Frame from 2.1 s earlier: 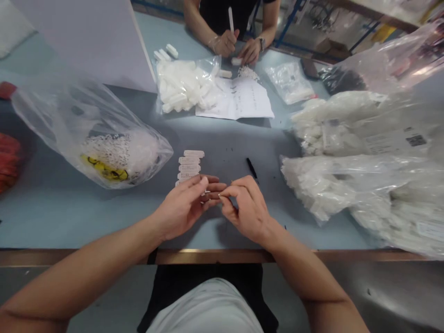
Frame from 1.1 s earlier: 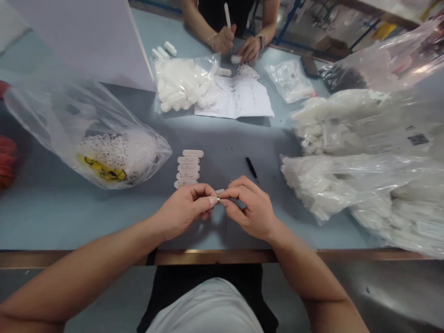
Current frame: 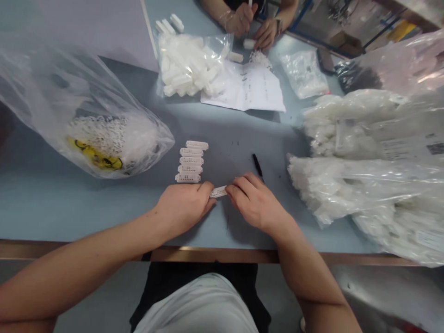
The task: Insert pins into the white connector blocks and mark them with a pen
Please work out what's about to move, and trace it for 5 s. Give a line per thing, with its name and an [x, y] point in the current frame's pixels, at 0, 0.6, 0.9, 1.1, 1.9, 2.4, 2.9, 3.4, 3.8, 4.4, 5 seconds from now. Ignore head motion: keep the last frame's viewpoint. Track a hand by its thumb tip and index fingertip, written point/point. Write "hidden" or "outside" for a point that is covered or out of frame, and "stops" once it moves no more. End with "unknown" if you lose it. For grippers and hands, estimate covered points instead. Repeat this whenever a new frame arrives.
handful of small metal pins: hidden hidden hidden [201, 189] [210, 192] hidden hidden hidden hidden hidden hidden
left hand: [215, 200]/[207, 194] [214, 200]/[207, 193] [219, 194]/[211, 187] [209, 169]/[216, 176] [206, 171]/[225, 176] [212, 178]/[210, 180] [212, 200]/[205, 192] stops
right hand: [234, 194]/[229, 194] [235, 199]/[224, 194] [241, 193]/[229, 186] [241, 194]/[230, 186] [213, 207]/[209, 205] [245, 186]/[240, 185] [228, 192]/[226, 192] [228, 192]/[227, 192] [228, 193]/[227, 194] [228, 194]/[227, 194] [229, 196]/[225, 197]

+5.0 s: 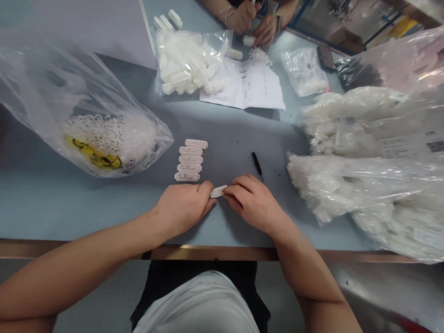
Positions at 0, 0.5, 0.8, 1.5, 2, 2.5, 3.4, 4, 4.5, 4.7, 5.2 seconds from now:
left hand: [214, 199]/[206, 193] [214, 200]/[205, 193] [213, 198]/[205, 191] [214, 199]/[205, 191] [213, 200]/[205, 193] [213, 199]/[205, 194] [213, 199]/[204, 190] [201, 166]/[219, 176] [202, 167]/[222, 178] [208, 172]/[216, 177] [212, 199]/[206, 188]
right hand: [228, 194]/[225, 196] [232, 194]/[228, 198] [241, 189]/[238, 191] [231, 188]/[227, 188] [228, 190]/[225, 189] [229, 189]/[223, 189] [235, 194]/[223, 187] [234, 198]/[222, 190] [216, 214]/[205, 214] [227, 200]/[223, 201] [228, 189]/[225, 190]

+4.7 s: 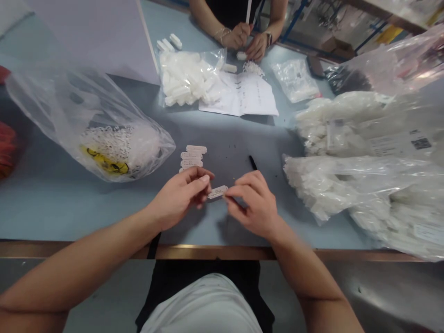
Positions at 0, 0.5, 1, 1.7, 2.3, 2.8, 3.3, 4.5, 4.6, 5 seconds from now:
left hand: [207, 174]/[215, 178] [213, 200]/[207, 190] [214, 200]/[206, 195] [215, 201]/[206, 196] [217, 201]/[207, 189] [199, 165]/[216, 175] [203, 170]/[220, 178] [213, 203]/[207, 191] [213, 201]/[206, 193] [214, 200]/[205, 195]
right hand: [226, 199]/[222, 200] [227, 190]/[224, 192] [227, 191]/[225, 192] [227, 191]/[225, 192] [235, 191]/[226, 187] [220, 200]/[214, 194] [214, 200]/[214, 200] [236, 186]/[229, 186] [233, 187]/[227, 188] [225, 193]/[223, 194]

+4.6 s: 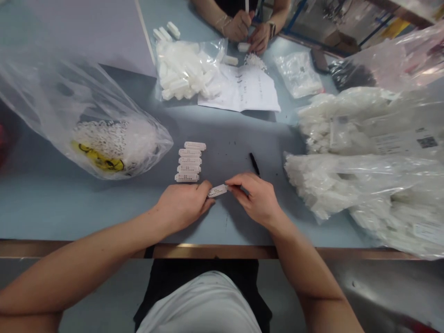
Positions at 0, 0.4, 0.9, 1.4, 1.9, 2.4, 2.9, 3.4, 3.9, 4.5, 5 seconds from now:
right hand: [232, 186]/[227, 186] [224, 191]/[222, 192] [225, 194]/[222, 194] [227, 195]/[219, 194] [228, 195]/[221, 194] [229, 196]/[222, 197] [231, 193]/[222, 194] [233, 193]/[224, 192] [230, 194]/[222, 193] [228, 195]/[219, 194] [232, 193]/[225, 194]

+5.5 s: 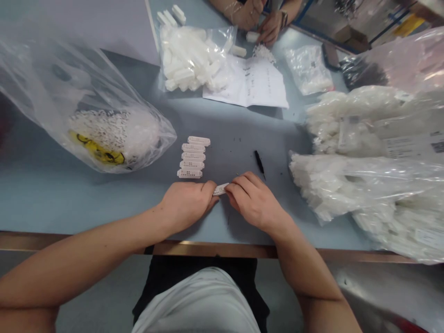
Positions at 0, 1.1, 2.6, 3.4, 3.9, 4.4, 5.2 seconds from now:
black pen: [259, 162] [259, 162] [259, 162] [259, 162] [259, 162] [256, 163] [258, 173]
left hand: [216, 197]/[206, 193] [216, 196]/[207, 192] [215, 194]/[207, 186] stops
right hand: [232, 193]/[228, 193] [232, 194]/[224, 187] [235, 191]/[227, 179] [233, 195]/[223, 184] [222, 198]/[215, 192] [258, 168]/[259, 165] [244, 173]/[237, 175]

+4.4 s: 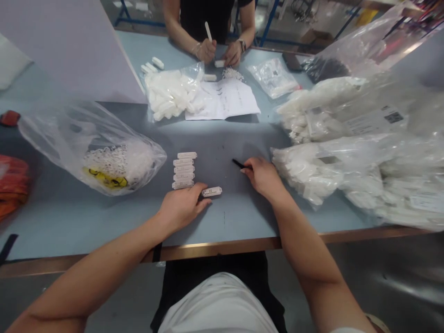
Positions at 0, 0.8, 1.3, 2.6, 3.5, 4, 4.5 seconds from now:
black pen: [242, 166] [239, 173] [235, 179] stops
right hand: [244, 169]/[245, 167] [226, 175]/[223, 178] [221, 183]/[222, 185] [219, 181]/[221, 186] stops

